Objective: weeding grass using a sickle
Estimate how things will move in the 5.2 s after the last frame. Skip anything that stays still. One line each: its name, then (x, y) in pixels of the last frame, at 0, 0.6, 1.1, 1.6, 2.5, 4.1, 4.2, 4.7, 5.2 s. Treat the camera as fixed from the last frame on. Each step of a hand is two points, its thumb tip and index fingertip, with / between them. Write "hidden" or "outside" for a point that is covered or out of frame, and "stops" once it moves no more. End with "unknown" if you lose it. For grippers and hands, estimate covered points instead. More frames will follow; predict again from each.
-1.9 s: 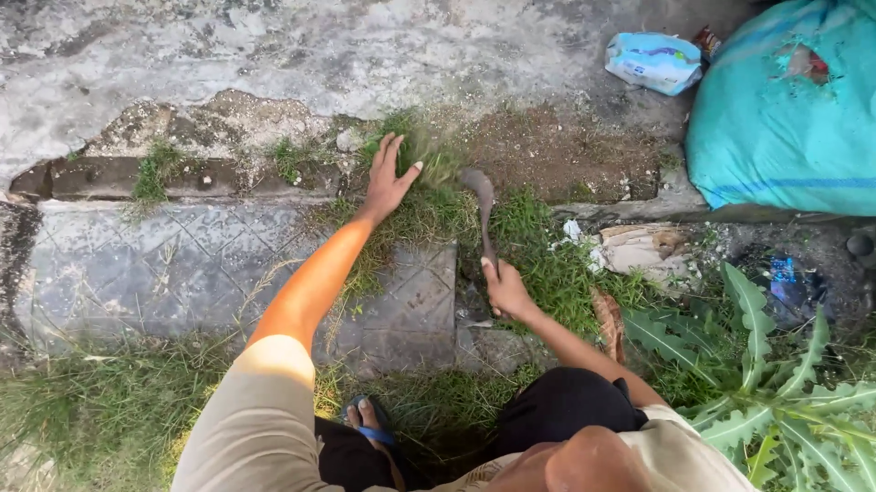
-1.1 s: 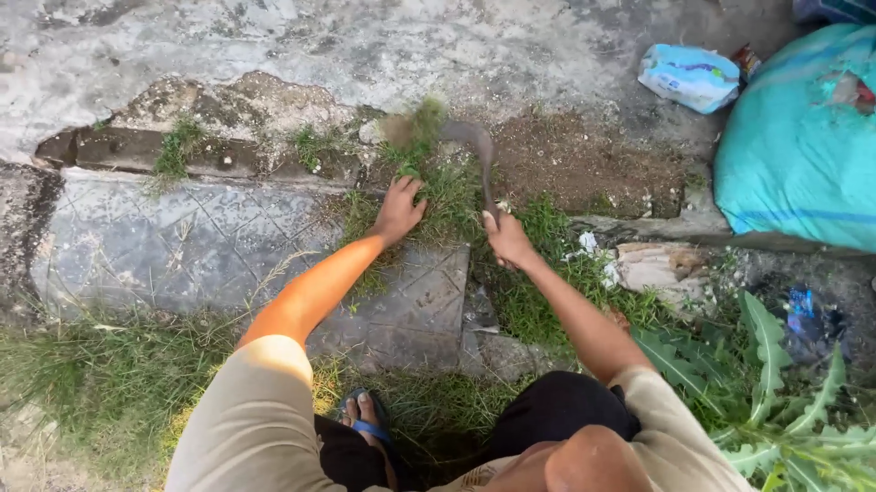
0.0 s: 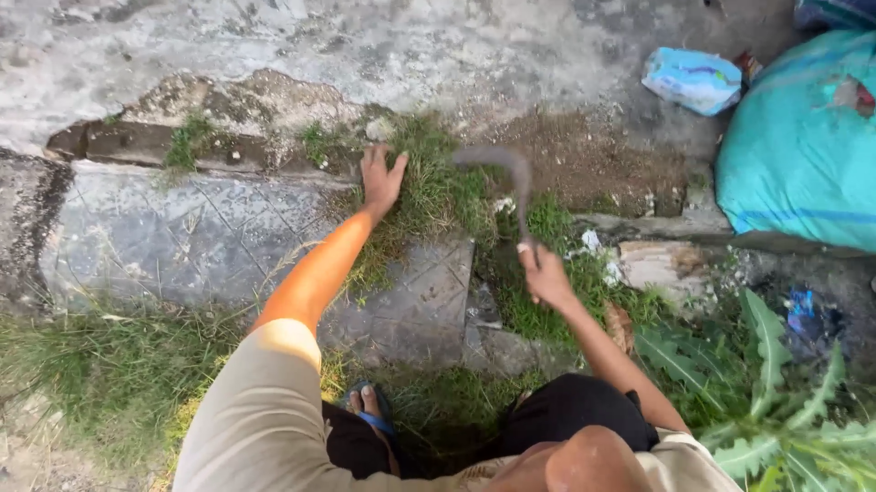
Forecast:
curved metal sickle: (521, 194) (573, 221) (574, 244) (599, 235) (565, 191) (700, 360) (689, 364) (648, 282) (668, 255)
large bunch of cut grass: (433, 184) (451, 205) (434, 219) (426, 218) (396, 217) hidden hidden hidden hidden
left hand: (405, 151)/(393, 144) (473, 226)/(446, 171) (489, 223)/(487, 186) (451, 184)/(443, 171) (376, 247)/(383, 216) unknown
right hand: (527, 247)/(526, 260) (523, 267)/(516, 280) (541, 283)/(532, 297) (558, 275)/(550, 291) (525, 251)/(521, 271) (680, 395)/(675, 385) (677, 390)/(664, 384) (616, 328)/(606, 340) (629, 296)/(614, 310)

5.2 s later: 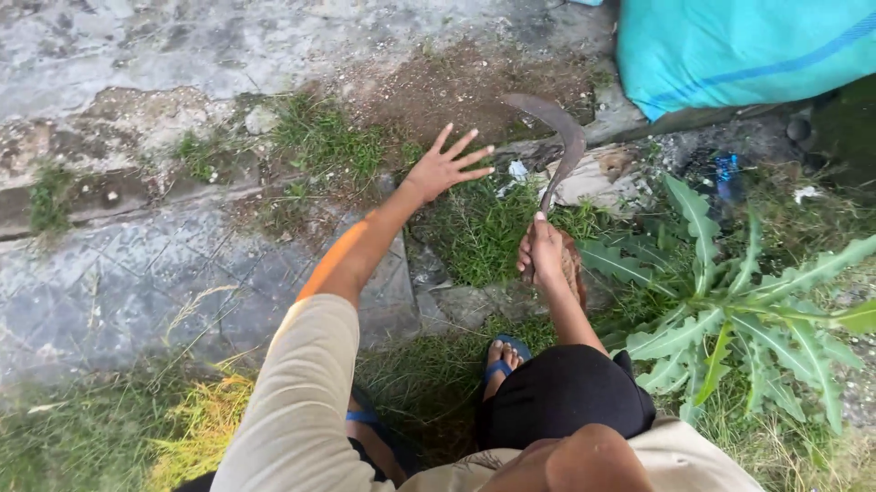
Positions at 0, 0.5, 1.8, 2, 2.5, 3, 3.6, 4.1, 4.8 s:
curved metal sickle: (567, 161) (551, 158) (465, 111) (458, 120) (484, 120) (521, 125) (508, 150) (571, 117) (561, 137)
small tuft of green grass: (463, 191) (463, 191) (439, 171) (440, 171) (438, 171) (447, 173) (454, 175) (439, 171) (454, 159)
left hand: (445, 173)/(479, 170) (440, 193)/(441, 184) (444, 186)/(443, 188) (451, 191)/(449, 192) (452, 193)/(452, 193) (449, 195)/(435, 195) (450, 187)/(440, 191) (425, 172)/(418, 170) (462, 161)/(450, 178)
right hand: (542, 214)/(532, 232) (553, 209)/(559, 221) (501, 122)/(532, 118) (500, 122)/(530, 111) (530, 124)/(550, 109) (569, 131)/(595, 117) (543, 150)/(576, 142) (600, 167)/(621, 176) (588, 181)/(605, 204)

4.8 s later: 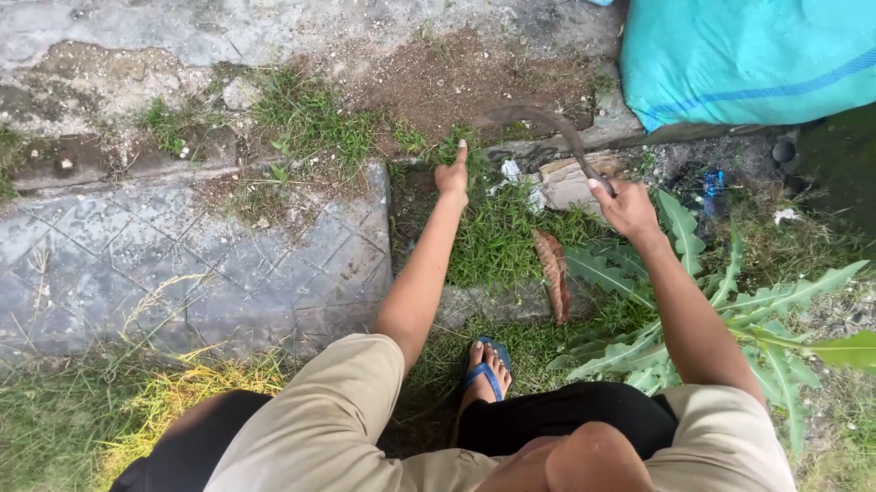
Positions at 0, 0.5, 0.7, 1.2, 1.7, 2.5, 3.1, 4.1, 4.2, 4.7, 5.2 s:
curved metal sickle: (567, 134) (538, 156) (543, 168) (587, 142) (610, 149) (614, 143) (700, 146) (627, 114) (627, 107) (587, 112) (645, 131)
small tuft of green grass: (454, 148) (450, 160) (447, 179) (444, 155) (460, 150) (465, 129) (535, 44) hidden hidden hidden hidden
left hand: (460, 150)/(446, 167) (454, 172)/(461, 184) (452, 188)/(458, 197) (453, 158)/(457, 167) (465, 145)/(461, 164) (471, 148)/(458, 117) (542, 57)/(548, 31) (380, 170)/(369, 169) (356, 180)/(364, 176) (327, 201)/(325, 201) (391, 222)/(400, 205)
right hand: (589, 182)/(604, 207) (566, 208)/(577, 229) (578, 213)/(585, 234) (596, 205)/(608, 233) (610, 211)/(617, 240) (612, 207)/(615, 239) (666, 219)/(651, 248) (577, 154)/(565, 167) (574, 153)/(565, 167) (557, 151)/(548, 169) (583, 156)/(570, 172)

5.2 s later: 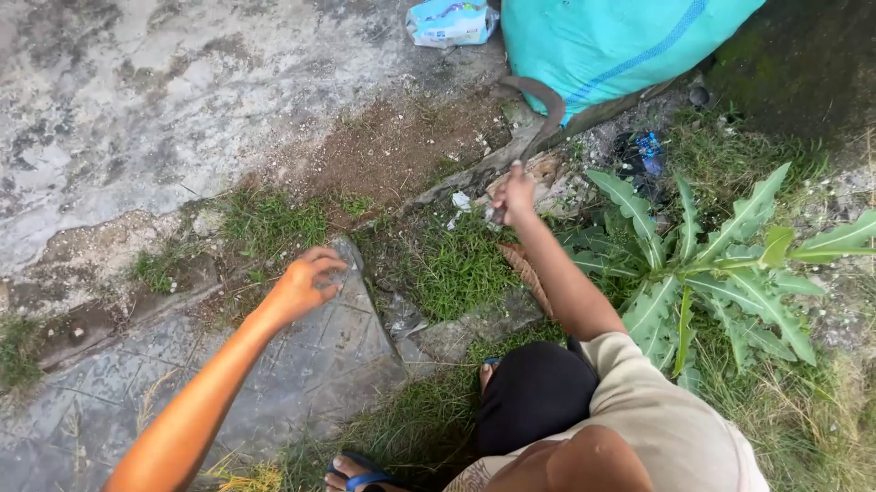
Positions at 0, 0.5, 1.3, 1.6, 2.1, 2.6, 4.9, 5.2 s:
curved metal sickle: (550, 123) (521, 119) (516, 133) (517, 133) (512, 119) (537, 126) hidden (289, 126)
left hand: (342, 283)/(344, 267) (337, 264)/(337, 269) (420, 128)/(419, 114) (430, 105)/(428, 93) (407, 90)/(414, 76) (426, 86)/(426, 79) (190, 322)/(180, 335) (194, 335)/(186, 317)
right hand: (507, 164)/(503, 180) (478, 177)/(473, 196) (483, 189)/(479, 203) (486, 188)/(483, 205) (483, 167)/(479, 184) (506, 181)/(501, 200) unknown

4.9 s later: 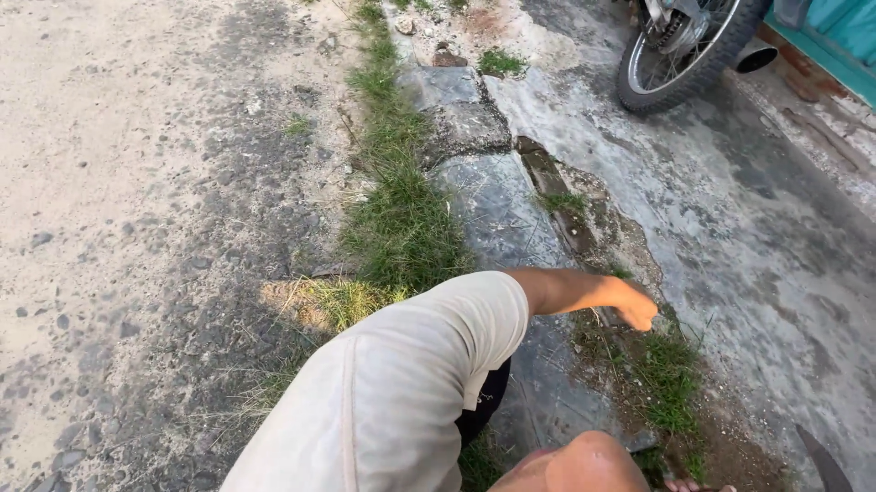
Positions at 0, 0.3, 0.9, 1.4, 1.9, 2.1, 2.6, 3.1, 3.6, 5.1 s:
curved metal sickle: hidden (831, 450) (860, 452) outside outside outside outside outside outside outside
left hand: (646, 335)/(628, 323) (620, 328)/(634, 326) (676, 360)/(679, 349) (700, 364)/(682, 351) (679, 368)/(697, 361) (676, 376)/(694, 373) (751, 396)/(736, 398) outside outside outside

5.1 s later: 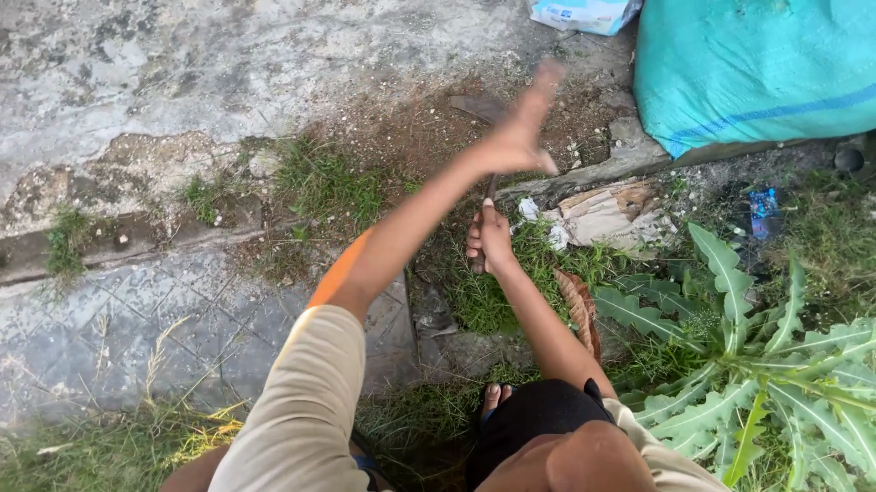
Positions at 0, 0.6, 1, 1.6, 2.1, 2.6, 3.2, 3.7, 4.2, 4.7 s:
curved metal sickle: (495, 126) (503, 196) (488, 208) (480, 229) (471, 265) (478, 180) (459, 178) (456, 210) (444, 216) (440, 219)
left hand: (563, 165)/(592, 107) (392, 198)/(406, 191) (407, 192)/(414, 185) (397, 182)/(409, 181) (390, 168)/(396, 161) (524, 181)/(527, 164) (366, 194)/(377, 174) (352, 189)/(361, 183) stops
right hand: (493, 204)/(484, 222) (482, 245)/(476, 267) (470, 265)/(464, 287) (466, 280)/(461, 303) (474, 313)/(475, 339) (488, 254)/(482, 280) (448, 228)/(445, 255) (444, 269)/(443, 295) (434, 264)/(432, 290) (435, 275)/(436, 301)

